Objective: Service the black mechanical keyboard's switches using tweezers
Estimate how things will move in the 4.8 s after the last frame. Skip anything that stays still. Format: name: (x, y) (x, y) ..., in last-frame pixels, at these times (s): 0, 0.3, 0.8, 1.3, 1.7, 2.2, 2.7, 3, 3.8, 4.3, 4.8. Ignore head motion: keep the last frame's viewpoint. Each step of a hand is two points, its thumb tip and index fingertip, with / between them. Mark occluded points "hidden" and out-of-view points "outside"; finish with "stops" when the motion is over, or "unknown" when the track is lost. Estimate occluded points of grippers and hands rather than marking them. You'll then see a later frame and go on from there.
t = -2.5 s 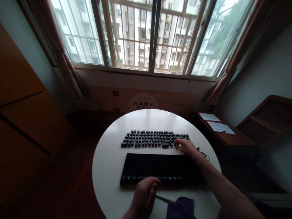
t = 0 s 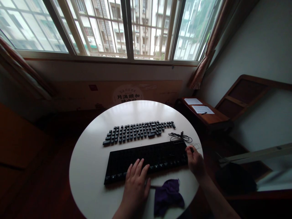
metal keycap puller tweezers: (191, 150) (189, 150) (189, 153) (192, 152) (193, 152) (198, 151) (198, 153) (193, 155) (163, 182) (162, 186) (160, 186)
black keycap: hidden hidden hidden hidden hidden hidden hidden (182, 153) (144, 174) (144, 179) (142, 178)
left hand: (144, 177)/(149, 165) (144, 177)/(149, 166) (144, 178)/(149, 166) (144, 179)/(149, 166) (144, 179)/(148, 166) (144, 178)/(149, 166) (144, 178)/(149, 166) (144, 178)/(149, 168) (147, 183)/(147, 185) (145, 181)/(145, 185) (143, 179)/(144, 185)
right hand: (188, 148)/(186, 151) (185, 149)/(184, 151) (185, 152)/(183, 155) (189, 150)/(187, 155) (189, 150)/(187, 155) (193, 149)/(191, 153) (192, 150)/(190, 154) (188, 153)/(186, 155) (156, 181)/(154, 185) (155, 186)/(151, 189) (153, 186)/(149, 189)

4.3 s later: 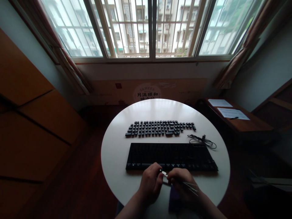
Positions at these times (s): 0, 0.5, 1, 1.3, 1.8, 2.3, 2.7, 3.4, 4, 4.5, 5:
metal keycap puller tweezers: (179, 182) (177, 182) (178, 169) (177, 172) (176, 178) (179, 179) (177, 177) (184, 160) hidden hidden hidden
black keycap: (161, 172) (160, 170) (162, 173) (163, 174) (165, 176) (166, 176) (167, 175) (176, 163) (186, 129) (183, 134) (182, 135)
left hand: (162, 173)/(162, 178) (160, 171)/(160, 177) (157, 171)/(157, 178) (163, 179)/(162, 182) (165, 182)/(167, 181) (166, 180)/(168, 181) (166, 179)/(169, 180) (163, 176)/(167, 178) (162, 177)/(165, 180) stops
right hand: (172, 180)/(168, 182) (170, 180)/(166, 181) (183, 169)/(175, 170) (170, 177)/(164, 176) (168, 180)/(165, 175) (169, 180)/(168, 177) (169, 180)/(167, 176) (178, 165)/(175, 161) (187, 130)/(186, 129) (185, 135)/(183, 134) (184, 136)/(182, 134)

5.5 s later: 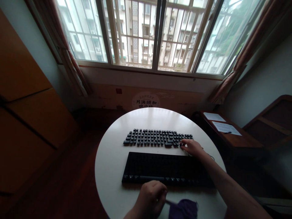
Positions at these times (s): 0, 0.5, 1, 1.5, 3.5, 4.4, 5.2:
metal keycap puller tweezers: hidden (202, 149) (232, 177) (221, 169) (217, 168) (221, 172) (220, 176)
left hand: (163, 193)/(166, 196) (162, 190)/(165, 195) (152, 179)/(156, 182) (142, 170)/(142, 162) (144, 172)/(144, 165) (146, 177)/(144, 165) (146, 177)/(145, 165)
right hand: (183, 147)/(180, 145) (204, 143)/(197, 143) (223, 171)/(218, 168) (214, 165)/(213, 170) (212, 161)/(212, 168) (216, 166)/(214, 172) (215, 171)/(212, 176)

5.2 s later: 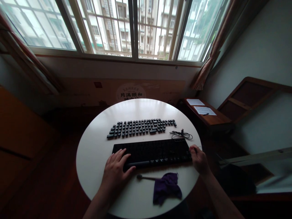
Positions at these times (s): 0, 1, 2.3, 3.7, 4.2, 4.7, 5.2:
metal keycap puller tweezers: (195, 150) (200, 152) (169, 188) (160, 183) hidden hidden hidden
black keycap: hidden hidden (148, 178) (153, 178) (169, 129) (167, 131) (166, 131)
left hand: (132, 165)/(129, 155) (132, 166)/(129, 155) (148, 180)/(149, 183) (145, 176)/(147, 179) (97, 144)/(100, 147) (101, 143)/(103, 146) (101, 142)/(103, 146)
right hand: (191, 148)/(189, 152) (197, 147)/(194, 151) (165, 195)/(155, 187) (153, 182)/(153, 177) (169, 130)/(170, 130) (168, 132)/(168, 131) (168, 132)/(166, 130)

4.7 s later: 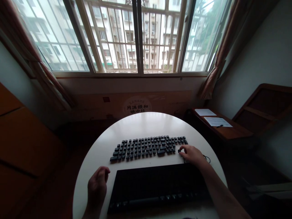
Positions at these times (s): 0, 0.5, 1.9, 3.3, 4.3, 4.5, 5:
metal keycap puller tweezers: hidden hidden (234, 187) (231, 190) (225, 187) (228, 190) (223, 188)
left hand: (105, 169)/(107, 173) (104, 168)/(107, 172) (130, 176)/(129, 180) (144, 198)/(146, 173) stops
right hand: (181, 152)/(180, 151) (180, 152)/(178, 149) (226, 183)/(223, 182) (224, 184)/(221, 187) (219, 181)/(218, 185) (221, 183)/(220, 187) (215, 183)/(216, 188)

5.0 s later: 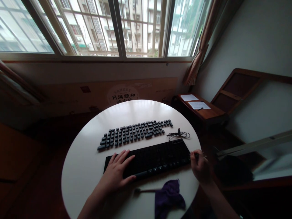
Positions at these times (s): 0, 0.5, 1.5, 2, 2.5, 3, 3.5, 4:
metal keycap puller tweezers: (197, 156) (198, 156) (198, 159) (205, 161) (204, 158) (196, 157) (204, 162) (204, 156)
left hand: (134, 176)/(134, 157) (134, 176)/(135, 156) (177, 170)/(176, 152) unknown
right hand: (192, 153)/(192, 157) (193, 153)/(193, 157) (193, 154)/(192, 156) (197, 157)/(197, 158) (199, 154)/(198, 156) (191, 154)/(192, 158) (199, 157)/(198, 159) (198, 151)/(197, 155)

